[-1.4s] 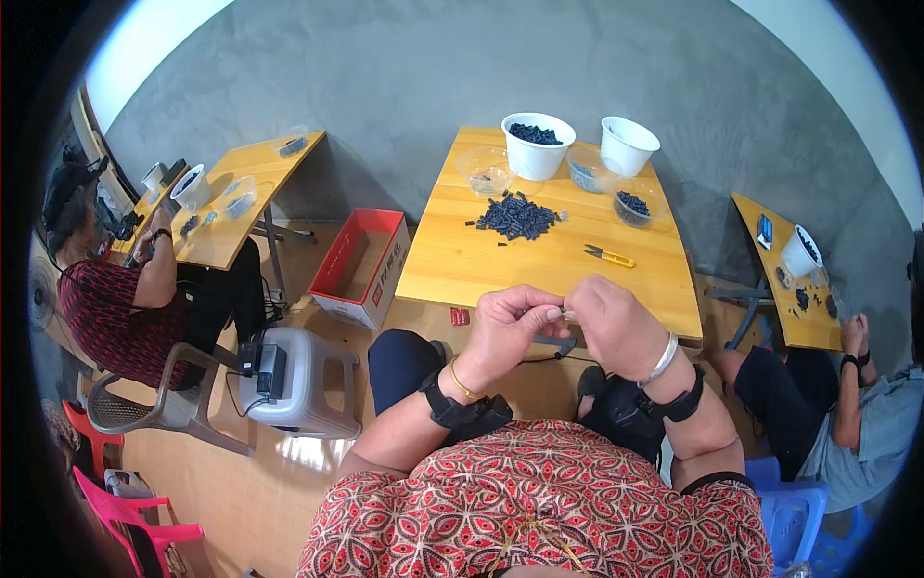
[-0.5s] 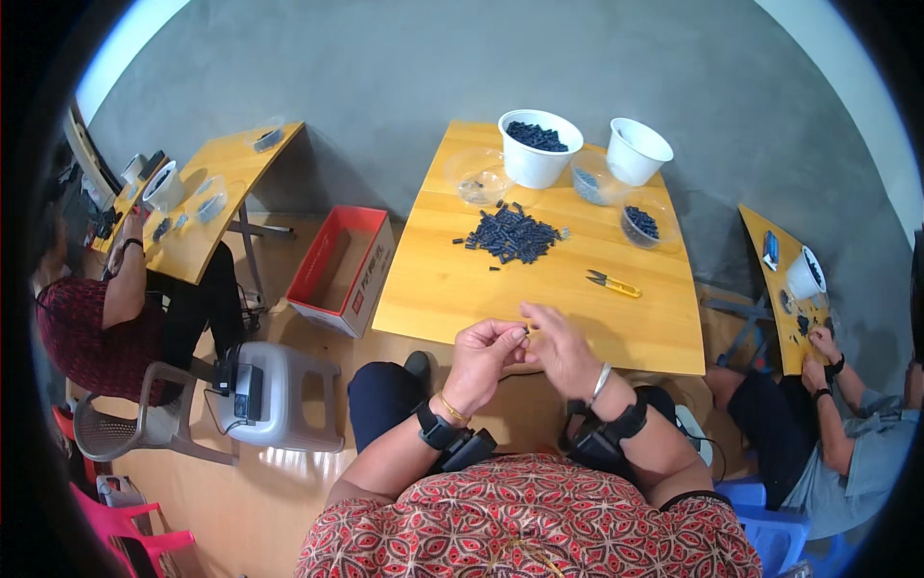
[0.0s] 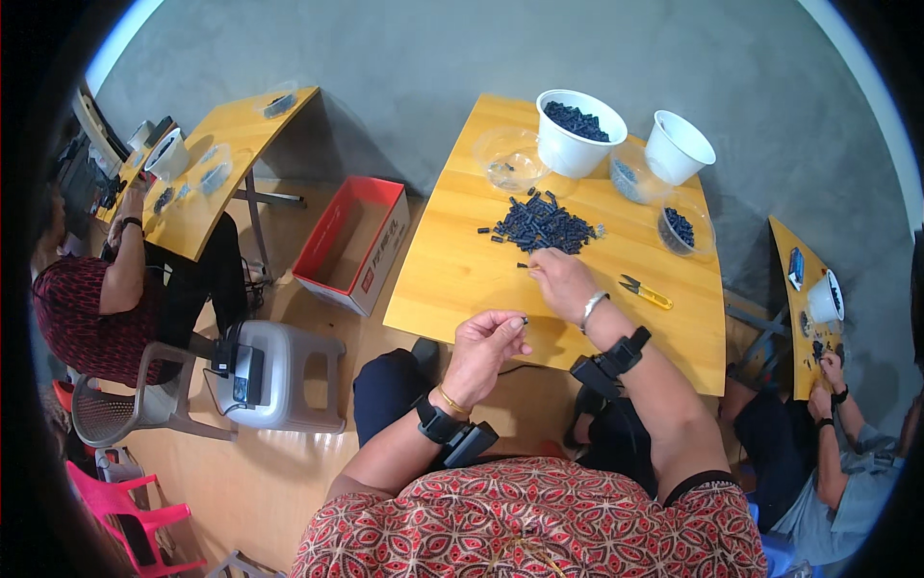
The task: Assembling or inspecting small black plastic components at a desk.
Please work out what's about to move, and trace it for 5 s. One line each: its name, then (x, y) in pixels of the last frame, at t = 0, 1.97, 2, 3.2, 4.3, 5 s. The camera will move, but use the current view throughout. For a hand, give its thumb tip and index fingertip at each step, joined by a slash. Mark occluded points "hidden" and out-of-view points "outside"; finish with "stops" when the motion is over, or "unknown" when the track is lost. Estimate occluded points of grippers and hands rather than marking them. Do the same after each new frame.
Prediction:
small black plastic plug: (524, 321) (569, 390) (569, 392) (565, 359) hidden hidden
black plastic sleeve: (523, 266) hidden hidden (579, 373) hidden hidden
left hand: (512, 324)/(521, 321) (555, 388)/(567, 389) (554, 390)/(566, 391) (553, 363)/(568, 352) (558, 340)/(558, 341) (554, 338)/(554, 343)
right hand: (532, 275)/(536, 269) (581, 394)/(580, 402) (580, 396)/(578, 405) (581, 373)/(582, 365) (569, 297)/(560, 298) (558, 298)/(559, 303)

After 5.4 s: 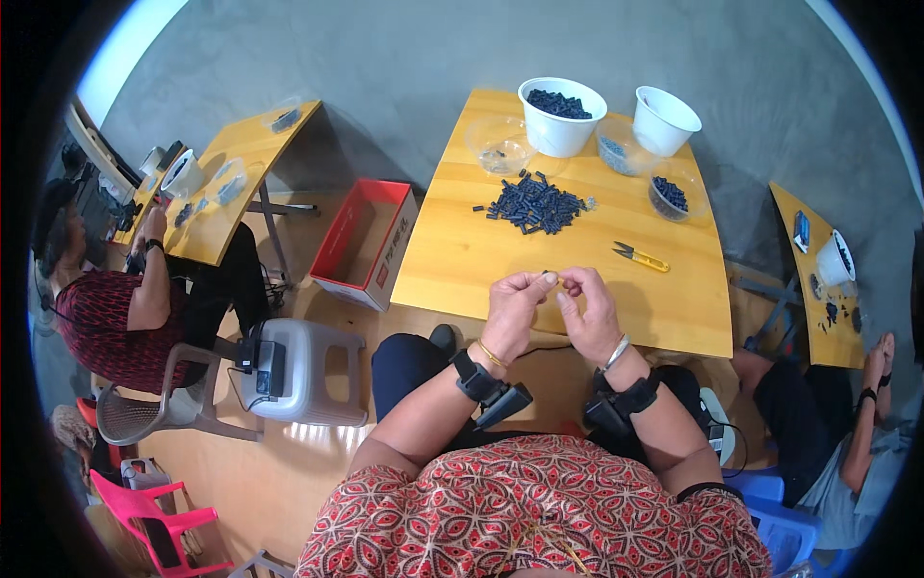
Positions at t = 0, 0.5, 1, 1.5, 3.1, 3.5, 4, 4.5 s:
small black plastic plug: (546, 273) (569, 287) (592, 269) hidden hidden hidden hidden hidden
black plastic sleeve: hidden (576, 285) (597, 267) hidden hidden hidden hidden hidden
left hand: (547, 280)/(548, 288) (557, 290)/(561, 297) (557, 300)/(563, 303) (537, 285)/(542, 281) (522, 275)/(532, 278) (527, 288)/(535, 284) unknown
right hand: (566, 295)/(565, 284) (586, 289)/(582, 283) (602, 269)/(603, 265) (567, 216)/(566, 213) (539, 279)/(531, 270) (601, 213)/(596, 195) (600, 225)/(597, 218) (583, 244)/(582, 237)

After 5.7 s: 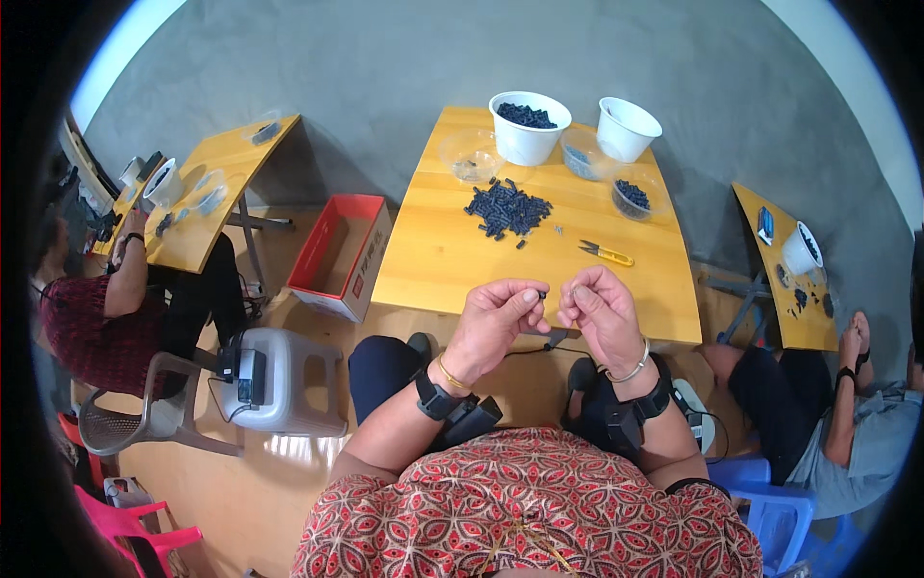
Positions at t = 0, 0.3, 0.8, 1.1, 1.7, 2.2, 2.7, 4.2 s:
small black plastic plug: (543, 295) (555, 316) (559, 325) (555, 322) (550, 318) (536, 313) (500, 298) (509, 288)
black plastic sleeve: (521, 244) (521, 244) (521, 244) (521, 244) (521, 244) (521, 244) (521, 244) (533, 268)
left hand: (528, 296)/(543, 292) (538, 316)/(556, 309) (545, 330)/(562, 322) (537, 324)/(556, 318) (538, 323)/(550, 315) (525, 317)/(532, 313) (490, 302)/(497, 301) (495, 291)/(506, 286)
right hand: (578, 291)/(575, 289) (582, 317)/(580, 311) (584, 332)/(583, 321) (571, 326)/(570, 317) (558, 319)/(559, 317) (523, 355)/(536, 283) (546, 249)/(547, 245) (537, 271)/(540, 268)

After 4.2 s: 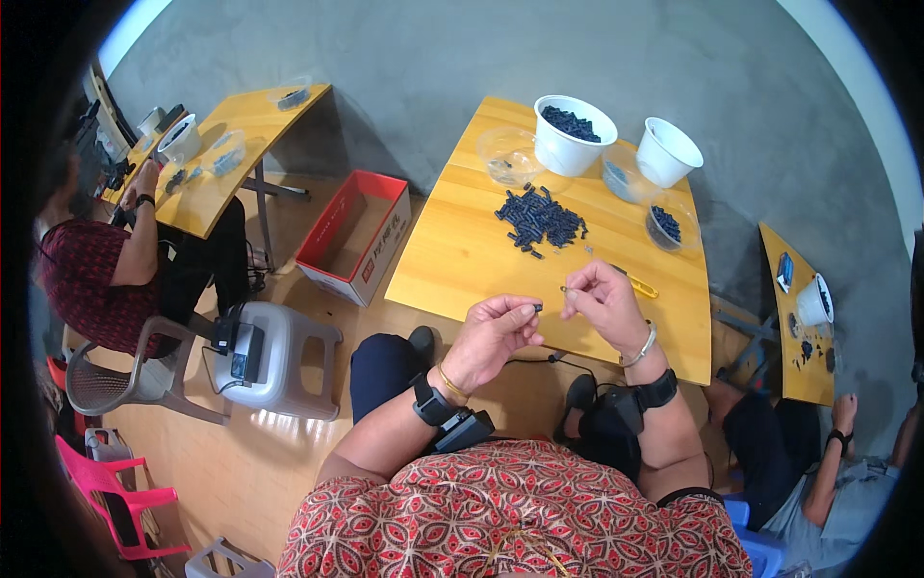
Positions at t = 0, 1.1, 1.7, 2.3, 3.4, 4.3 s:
small black plastic plug: (539, 308) (558, 343) (555, 336) hidden hidden hidden
black plastic sleeve: (564, 289) (566, 351) hidden hidden hidden hidden
left hand: (524, 310)/(535, 306) (547, 347)/(558, 339) (541, 338)/(550, 334) (557, 320)/(559, 316) (557, 320)/(559, 316) (552, 326)/(551, 329)
right hand: (570, 294)/(572, 291) (570, 352)/(572, 354) (575, 341)/(572, 333) (565, 324)/(565, 319) (566, 310)/(570, 316) (561, 290)/(557, 295)

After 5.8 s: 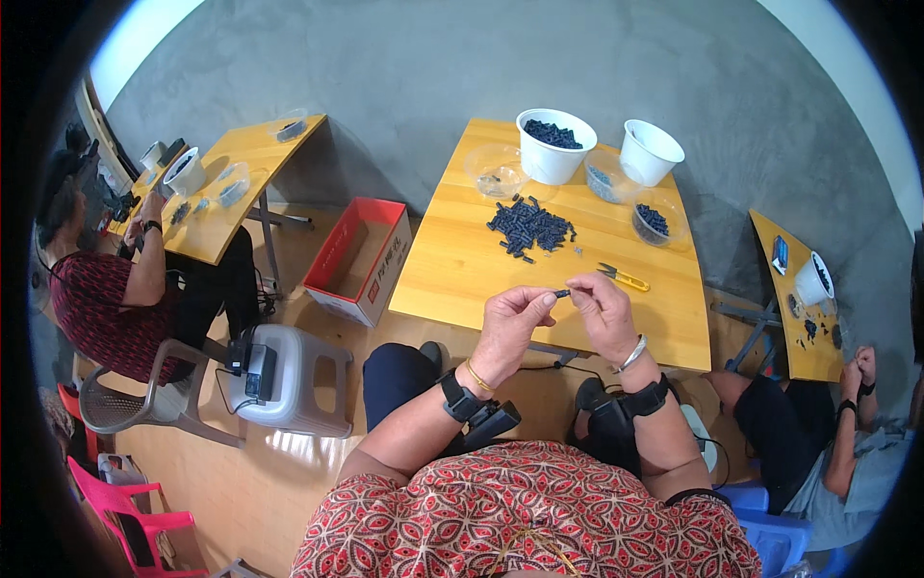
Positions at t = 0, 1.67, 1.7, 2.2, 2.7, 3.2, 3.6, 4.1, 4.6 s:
small black plastic plug: hidden hidden hidden (525, 296) (550, 299) (581, 342) (584, 355) (582, 354) (571, 342)
tiny metal clip: hidden hidden hidden hidden (574, 297) (606, 340) (594, 353) hidden hidden
left hand: (548, 299)/(552, 299) (524, 301)/(529, 302) (525, 303)/(530, 304) (518, 297)/(525, 299) (538, 300)/(548, 298) (565, 347)/(580, 336) (570, 359)/(585, 349) (570, 358)/(580, 347) (567, 355)/(579, 339)
right hand: (573, 299)/(573, 287) (534, 307)/(534, 300) (534, 308)/(534, 301) (550, 262)/(551, 261) (576, 299)/(578, 298) (609, 343)/(606, 335) (603, 355)/(600, 352) (602, 359)/(597, 358) (591, 366)/(588, 363)

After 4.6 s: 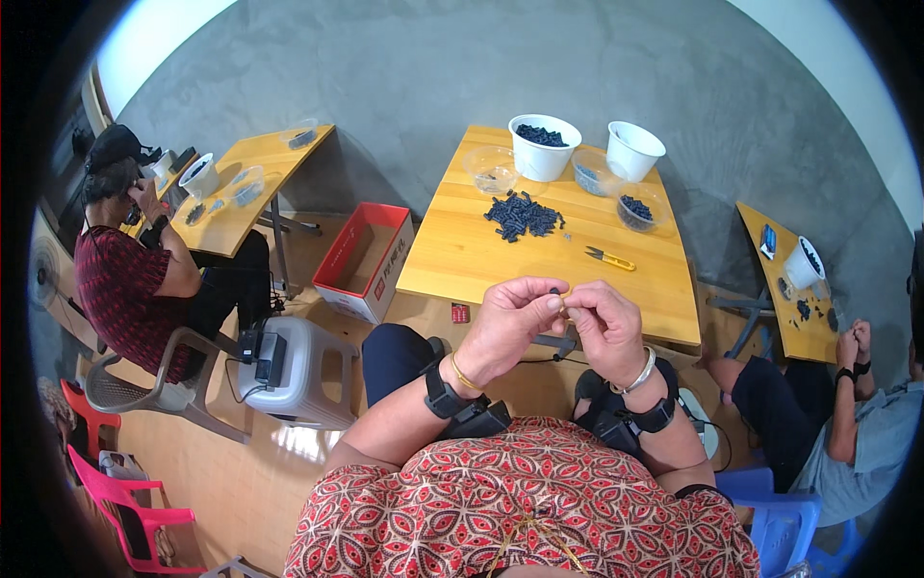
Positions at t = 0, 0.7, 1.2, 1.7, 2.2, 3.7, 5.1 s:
small black plastic plug: (554, 292) (557, 298) (553, 297) (550, 296) (510, 287) (512, 278) (540, 314)
black plastic sleeve: hidden hidden hidden hidden hidden (546, 249) (545, 316)
left hand: (551, 303)/(562, 290) (552, 309)/(555, 300) (551, 313)/(555, 308) (544, 305)/(547, 301) (506, 294)/(509, 293) (507, 282)/(513, 281) (533, 310)/(539, 313)
right hand: (573, 312)/(570, 306) (577, 298)/(571, 296) (572, 308)/(561, 304) (548, 331)/(553, 275) (532, 267)/(528, 262) (553, 256)/(554, 253) (551, 310)/(547, 313)

